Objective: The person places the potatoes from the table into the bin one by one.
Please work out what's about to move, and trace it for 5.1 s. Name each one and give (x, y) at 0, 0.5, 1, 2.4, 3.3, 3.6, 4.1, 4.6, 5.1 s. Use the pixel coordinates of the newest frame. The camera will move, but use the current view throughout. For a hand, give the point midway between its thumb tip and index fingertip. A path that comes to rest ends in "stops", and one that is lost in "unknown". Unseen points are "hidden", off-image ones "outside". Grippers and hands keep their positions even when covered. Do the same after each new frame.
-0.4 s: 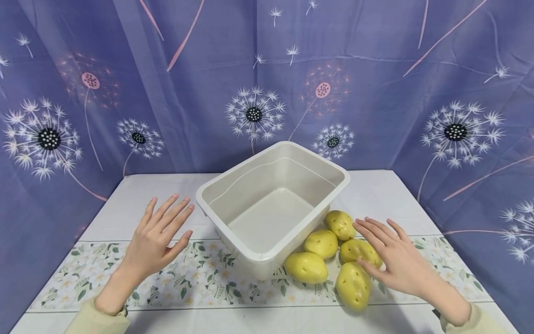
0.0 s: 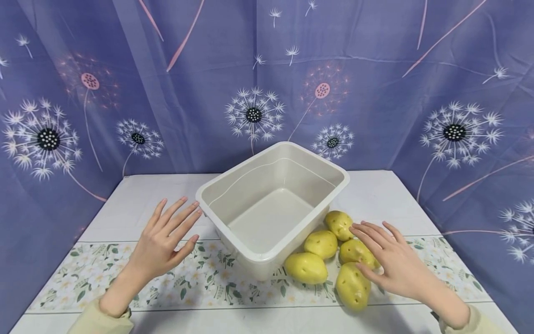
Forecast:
left hand: (201, 224) (213, 229) (227, 237) (240, 247) stops
right hand: (354, 246) (351, 255) (347, 266) (340, 290) (348, 295) (348, 296) (348, 297) (349, 295) (350, 289)

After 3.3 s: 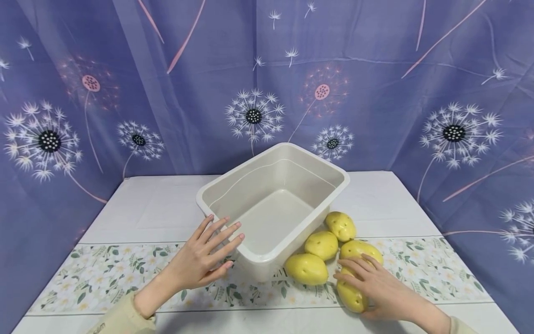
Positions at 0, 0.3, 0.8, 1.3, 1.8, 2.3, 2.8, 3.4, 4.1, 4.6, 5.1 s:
yellow potato: (353, 289) (353, 290) (353, 289) (353, 287) (354, 283) (355, 278) (357, 273) (354, 264) (352, 253) (351, 242) (348, 231)
right hand: (349, 296) (349, 297) (348, 298) (350, 296) (351, 290) (352, 284) (352, 280) (351, 272) (347, 262) (345, 251) (344, 238)

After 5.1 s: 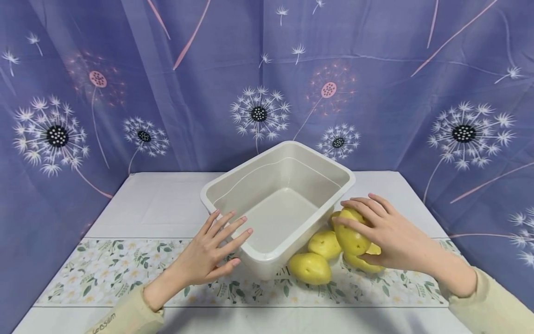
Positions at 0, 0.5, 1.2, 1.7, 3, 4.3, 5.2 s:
yellow potato: (353, 232) (345, 221) (330, 206) (321, 193) (305, 182) (292, 171) (290, 171)
right hand: (349, 239) (342, 231) (328, 215) (318, 204) (301, 191) (288, 179) (289, 179)

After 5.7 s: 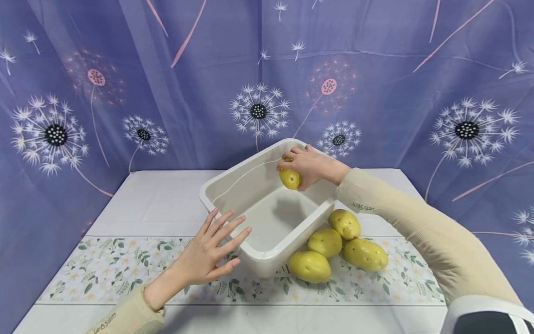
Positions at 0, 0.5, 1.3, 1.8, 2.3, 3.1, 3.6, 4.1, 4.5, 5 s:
yellow potato: (290, 174) (291, 180) (287, 186) (288, 218) stops
right hand: (290, 180) (291, 184) (290, 185) (291, 182) (292, 178) (299, 176) (302, 176) (305, 178) (310, 181) (316, 189)

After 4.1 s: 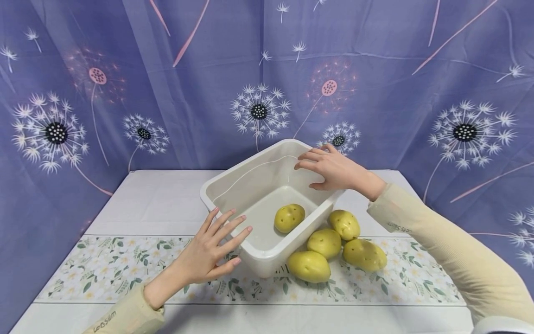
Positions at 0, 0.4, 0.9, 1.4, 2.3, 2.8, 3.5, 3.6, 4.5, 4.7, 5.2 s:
right hand: (306, 178) (310, 181) (317, 189) (324, 199) (331, 226) (328, 238) (322, 253) (321, 254) (315, 269) (313, 271) (310, 272)

